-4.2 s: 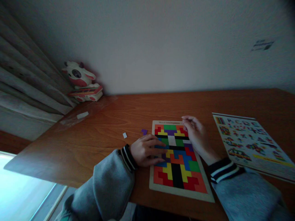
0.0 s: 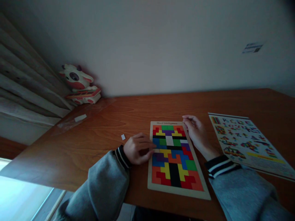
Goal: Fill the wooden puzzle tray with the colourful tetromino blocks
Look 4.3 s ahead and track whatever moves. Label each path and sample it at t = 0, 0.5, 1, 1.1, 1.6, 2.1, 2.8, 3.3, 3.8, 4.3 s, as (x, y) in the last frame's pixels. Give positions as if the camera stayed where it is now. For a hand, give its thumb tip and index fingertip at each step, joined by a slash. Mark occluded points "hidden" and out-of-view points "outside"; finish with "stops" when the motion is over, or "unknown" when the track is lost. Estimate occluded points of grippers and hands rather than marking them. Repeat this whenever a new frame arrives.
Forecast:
small white rectangular block: (123, 137) hidden hidden hidden (157, 150) (162, 163) (161, 161) (160, 160) hidden hidden
left hand: (151, 150)/(156, 147) (124, 132)/(118, 138) (140, 139)/(138, 141) (140, 138)/(138, 141) (156, 150)/(153, 148) (157, 169)/(160, 159) (157, 158)/(159, 151) (157, 162)/(159, 159) (155, 155)/(159, 150) (157, 159)/(163, 151)

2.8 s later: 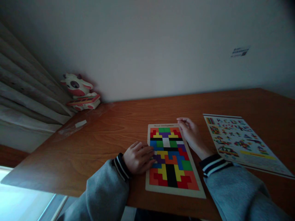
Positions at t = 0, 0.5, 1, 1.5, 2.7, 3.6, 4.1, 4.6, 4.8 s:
small white rectangular block: (158, 162) (157, 161) hidden hidden (154, 152) stops
left hand: (154, 160)/(156, 153) (155, 164)/(156, 161) (153, 157)/(156, 152) (154, 161)/(159, 153) (135, 178)/(139, 168) (136, 178)/(139, 168) (136, 180)/(139, 169) stops
right hand: (178, 120)/(178, 120) (178, 120)/(178, 121) (179, 121)/(178, 121) (181, 121)/(179, 121) (200, 197)/(195, 175) (201, 195)/(196, 173) (201, 198)/(196, 174) (199, 196)/(197, 172) (201, 197)/(199, 173)

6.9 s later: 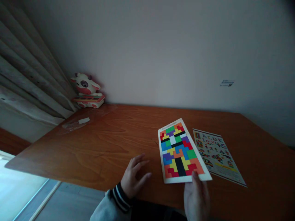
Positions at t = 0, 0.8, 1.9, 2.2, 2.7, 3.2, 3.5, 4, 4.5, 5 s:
wooden puzzle tray: hidden (153, 149) (139, 147) (148, 144) (196, 148) (188, 151) (180, 151) (177, 155) (170, 153) (183, 157)
left hand: (149, 174)/(148, 161) (126, 162)/(128, 159) (125, 160)/(126, 154) (133, 164)/(131, 149) (131, 159)/(131, 149) (131, 159)/(131, 150) (131, 160)/(131, 150) (132, 160)/(132, 151) (129, 157)/(129, 150) (134, 162)/(132, 151)

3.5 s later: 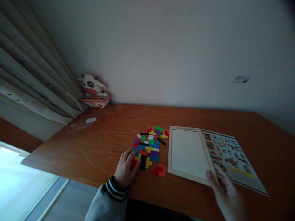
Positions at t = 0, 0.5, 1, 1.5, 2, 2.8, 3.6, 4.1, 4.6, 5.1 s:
wooden puzzle tray: (189, 153) (186, 157) (178, 155) (192, 159) (197, 162) (195, 162) (189, 160) (188, 160) (190, 161) (183, 156)
left hand: (138, 161)/(138, 151) (138, 161)/(138, 151) (136, 158)/(136, 151) (141, 163)/(138, 152) (140, 163)/(138, 152) (140, 163)/(138, 153) (142, 163)/(139, 153) (142, 161)/(140, 150) (141, 140)/(140, 133) (140, 142)/(142, 137)
right hand: (209, 172)/(213, 166) (207, 177)/(210, 171) (198, 175)/(200, 167) (219, 179)/(218, 171) (225, 185)/(226, 176) (223, 187)/(223, 177) (213, 181)/(214, 173) (191, 185)/(192, 168) (171, 169)/(169, 154) (155, 151)/(154, 141)

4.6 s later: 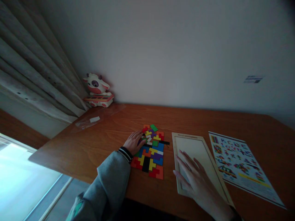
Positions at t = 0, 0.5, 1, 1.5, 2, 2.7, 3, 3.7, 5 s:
wooden puzzle tray: (195, 165) (189, 160) (177, 154) (169, 151) (169, 152) (172, 154) stops
bunch of colourful tetromino blocks: (150, 151) (150, 150) (145, 149) (139, 147) stops
left hand: (145, 141)/(144, 133) (144, 142)/(145, 137) (140, 140)/(141, 135) (135, 138)/(137, 134) (130, 149)/(133, 143) (142, 163)/(142, 153) (143, 165)/(145, 152) (140, 163)/(142, 153) (133, 161)/(138, 153)
right hand: (175, 172)/(174, 156) (158, 152)/(157, 142) (149, 148)/(149, 139) (143, 144)/(144, 135) (173, 176)/(172, 163) (180, 184)/(179, 172) stops

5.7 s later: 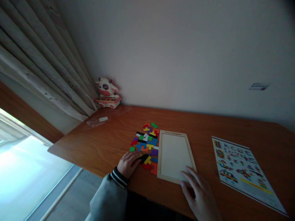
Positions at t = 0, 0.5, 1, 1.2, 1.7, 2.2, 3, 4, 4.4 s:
left hand: (140, 159)/(141, 154) (139, 159)/(143, 158) (147, 173)/(145, 160) (149, 172)/(147, 159) (148, 163)/(149, 159) (142, 157)/(145, 152) (141, 157)/(145, 153) (148, 164)/(150, 160) (149, 165)/(150, 160)

